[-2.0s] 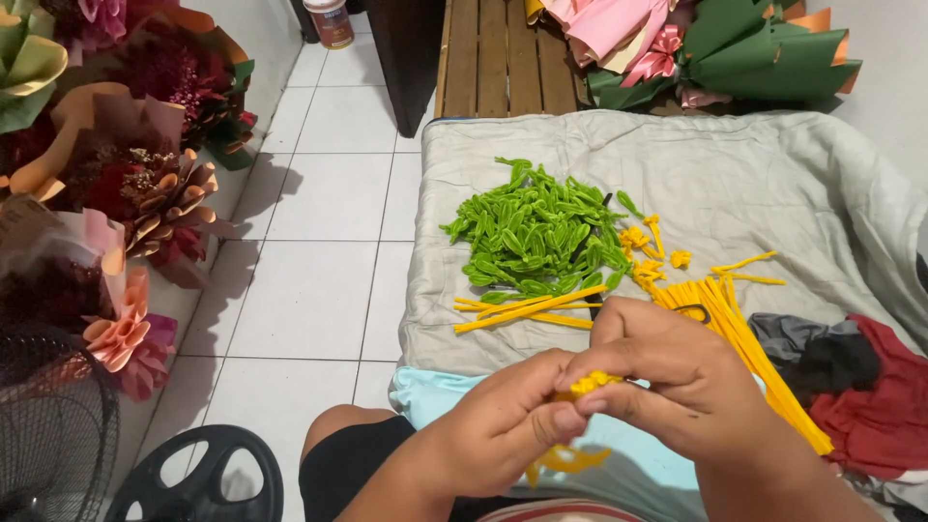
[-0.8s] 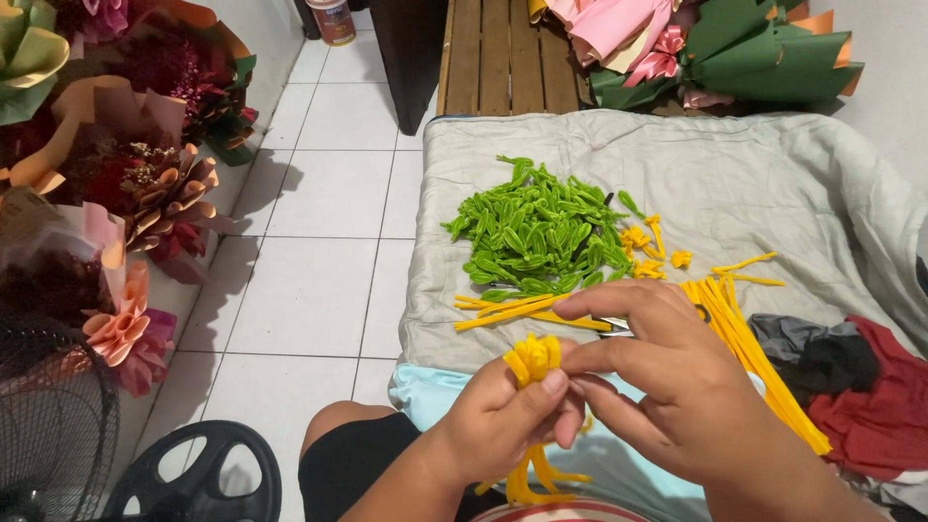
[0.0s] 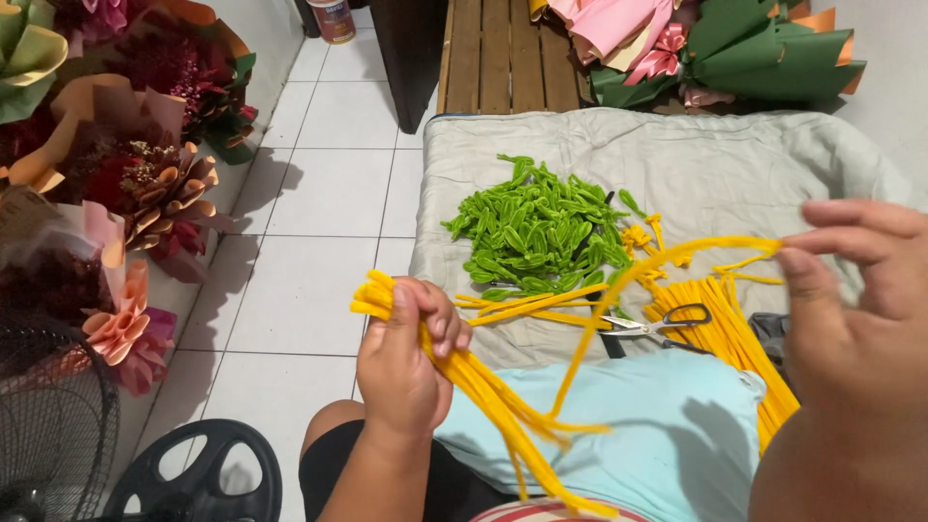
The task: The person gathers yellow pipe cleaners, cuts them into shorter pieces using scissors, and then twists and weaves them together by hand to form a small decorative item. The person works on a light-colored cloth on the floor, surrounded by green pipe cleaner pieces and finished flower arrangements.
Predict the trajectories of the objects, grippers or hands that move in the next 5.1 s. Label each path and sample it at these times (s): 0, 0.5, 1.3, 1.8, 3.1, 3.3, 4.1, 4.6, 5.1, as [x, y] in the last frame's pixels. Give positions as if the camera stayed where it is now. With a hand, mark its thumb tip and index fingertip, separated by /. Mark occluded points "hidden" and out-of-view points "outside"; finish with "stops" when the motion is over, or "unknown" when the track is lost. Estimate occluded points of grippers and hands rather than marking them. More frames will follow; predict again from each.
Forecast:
bundle of yellow pipe cleaners: [478, 384] [514, 387] [510, 379] [516, 372] [448, 347] [508, 369] [525, 390] [504, 367] [488, 362]
yellow pipe cleaner: [638, 268] [602, 340] [532, 340] [546, 335] hidden hidden hidden hidden hidden
left hand: [400, 286]/[428, 315] [521, 323]/[567, 326] [506, 322]/[533, 330] [497, 326]/[526, 329] [427, 289]/[453, 280] [501, 313]/[530, 310] [538, 338]/[556, 340] [443, 298]/[476, 321] [469, 311]/[489, 327]
right hand: [794, 240]/[801, 243] [639, 340]/[622, 327] [531, 361]/[535, 317] [556, 337]/[536, 334] [625, 346]/[621, 311] [536, 356]/[532, 318] [545, 357]/[541, 335] [545, 378]/[528, 370] [507, 398]/[499, 401]

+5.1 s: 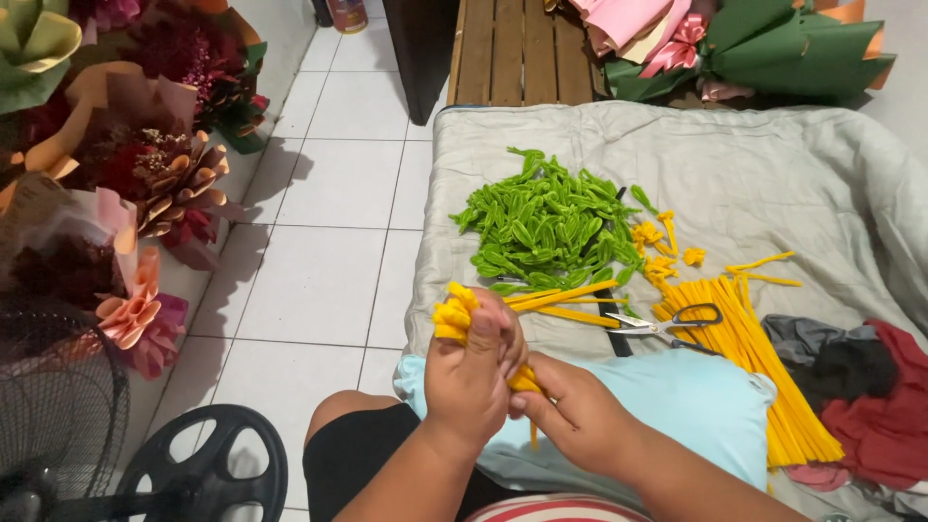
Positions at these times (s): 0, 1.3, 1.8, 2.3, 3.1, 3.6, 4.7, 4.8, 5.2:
bundle of yellow pipe cleaners: [500, 360] [448, 375] [442, 368] [463, 400] [497, 336] [549, 315] [550, 345] [547, 346] [543, 355]
left hand: [483, 308]/[503, 325] [372, 397]/[402, 386] [322, 328]/[378, 379] [422, 386]/[447, 415] [481, 306]/[506, 308] [537, 346]/[499, 275] [553, 354]/[528, 346] [543, 359]/[516, 349] [518, 375]/[484, 358]
right hand: [518, 396]/[510, 399] [553, 384]/[551, 353] [566, 389]/[556, 382] [521, 411]/[524, 437] [537, 340]/[541, 355] [559, 318]/[553, 318] [559, 343]/[564, 349] [563, 345]/[566, 353] [573, 354]/[573, 363]

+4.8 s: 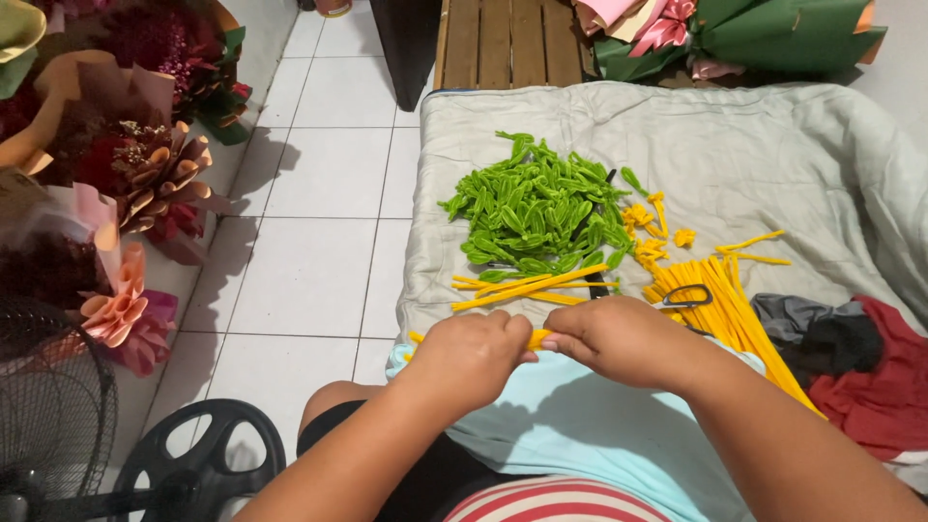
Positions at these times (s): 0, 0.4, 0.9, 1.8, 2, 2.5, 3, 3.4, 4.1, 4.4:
bundle of yellow pipe cleaners: [536, 339] [532, 348] [520, 335] [556, 328] [557, 333] [543, 353] [517, 346] [479, 326] [451, 307] [463, 305]
black-handled scissors: [673, 303] [673, 303] [673, 303] [673, 303] [673, 303] [673, 303] [673, 303] [673, 303] [643, 306] [632, 303]
left hand: [533, 352]/[505, 343] [508, 369]/[473, 354] [470, 347]/[441, 337] [569, 341]/[553, 309] [560, 346]/[538, 337] [532, 357]/[525, 372] [506, 354]/[497, 374] [466, 336]/[455, 352] [441, 317]/[442, 333] [453, 318]/[454, 337]
right hand: [552, 339]/[556, 346] [562, 347]/[563, 356] [577, 331]/[568, 335] [569, 328]/[572, 334] [569, 334]/[570, 339] [559, 359]/[573, 362] [616, 347]/[603, 322] [637, 258]/[646, 202] [655, 290]/[659, 283] [662, 324]/[663, 304]

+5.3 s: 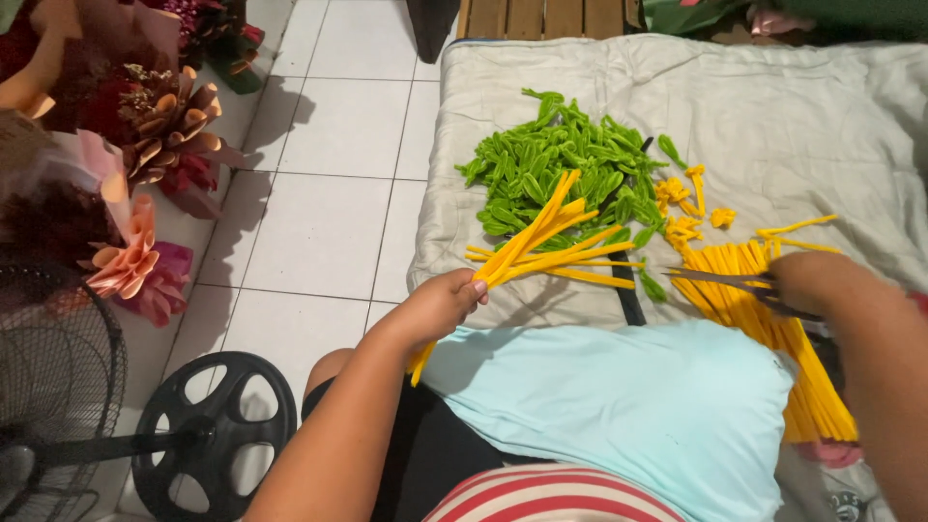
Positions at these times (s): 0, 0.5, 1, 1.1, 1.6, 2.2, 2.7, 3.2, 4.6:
bundle of yellow pipe cleaners: [487, 273] [483, 261] [501, 274] [507, 280] [513, 274] [507, 281] [504, 287] [481, 310] [521, 289]
black-handled scissors: [754, 286] [653, 333] [548, 328] [544, 325] [542, 320] [537, 327] [539, 323] [544, 322] [779, 290]
left hand: [479, 284]/[482, 305] [476, 270]/[481, 292] [495, 282]/[497, 304] [500, 288]/[503, 309] [505, 288]/[508, 310] [504, 296]/[502, 313] [503, 300]/[502, 314] [506, 294]/[503, 309] [539, 294]/[512, 269]
right hand: [773, 306]/[779, 306] [647, 376]/[643, 314] [535, 373]/[548, 345] [532, 370]/[542, 341] [526, 350]/[536, 340] [526, 348]/[549, 365] [528, 342]/[546, 364] [532, 333]/[545, 363] [769, 315]/[805, 324]

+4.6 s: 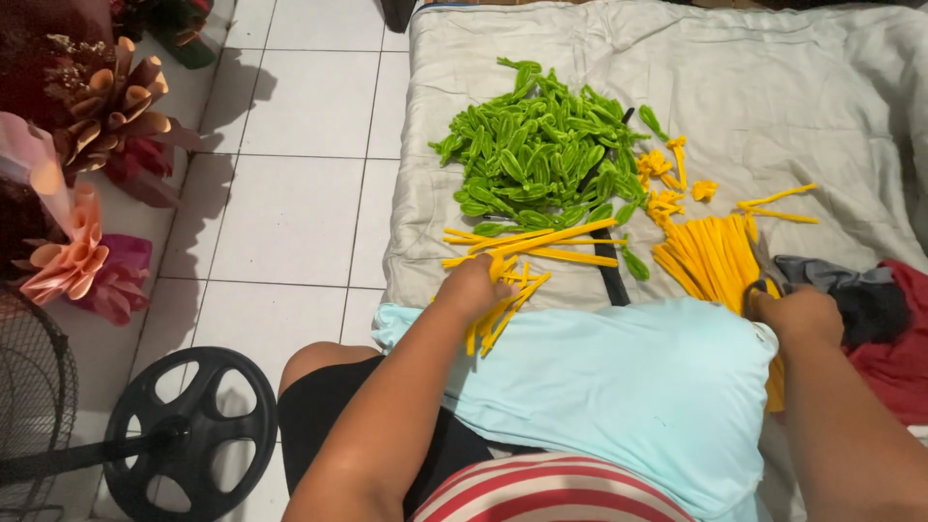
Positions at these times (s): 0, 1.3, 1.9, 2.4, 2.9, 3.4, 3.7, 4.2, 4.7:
bundle of yellow pipe cleaners: [496, 290] [493, 311] [504, 309] [510, 331] stops
yellow pipe cleaner: hidden hidden [535, 252] [518, 250] [516, 238] [433, 260] [438, 267] [446, 272] [502, 244]
small bunch of long yellow pipe cleaners: [532, 245] [532, 245] [529, 254] [534, 270] stops
left hand: [517, 288]/[487, 260] [481, 322]/[486, 300] [485, 330]/[479, 296] [481, 273]/[473, 234] [510, 270]/[532, 250] [434, 231]/[465, 237] [437, 233]/[459, 246] [424, 234]/[461, 248] [456, 255]/[520, 238]
right hand: [751, 299]/[785, 307] [503, 313]/[499, 286] [532, 254]/[527, 259] [499, 256]/[491, 249] [579, 275]/[566, 274] [536, 317]/[526, 324] [515, 334]/[510, 343] [506, 350]/[495, 351] [528, 332]/[519, 339]

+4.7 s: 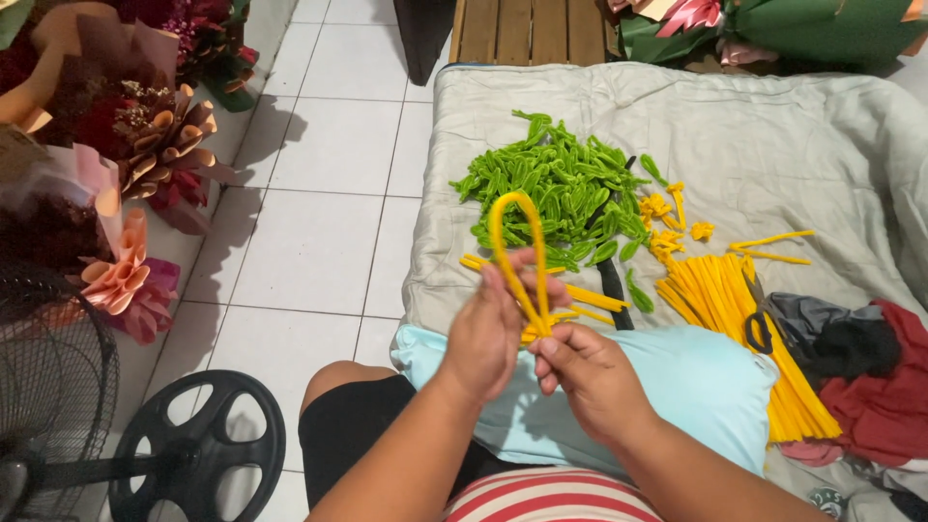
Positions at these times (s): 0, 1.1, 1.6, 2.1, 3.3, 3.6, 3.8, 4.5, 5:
yellow pipe cleaner: [522, 261] [632, 343] [630, 348] [625, 361] [640, 397] [641, 400] [645, 406] [607, 353] [604, 360]
left hand: [484, 266]/[539, 255] [605, 416]/[605, 419] [599, 419]/[592, 423] [593, 435]/[586, 443] [599, 475]/[599, 480] [596, 477]/[594, 480] [600, 483]/[600, 488] [588, 422]/[582, 431] [589, 330]/[588, 313]
right hand: [544, 344]/[535, 351] [621, 404]/[588, 383] [626, 369]/[612, 364] [646, 340]/[629, 338] [704, 351]/[662, 347] [707, 344]/[671, 348] [719, 347]/[678, 341] [620, 317]/[631, 280] [597, 332]/[599, 321]

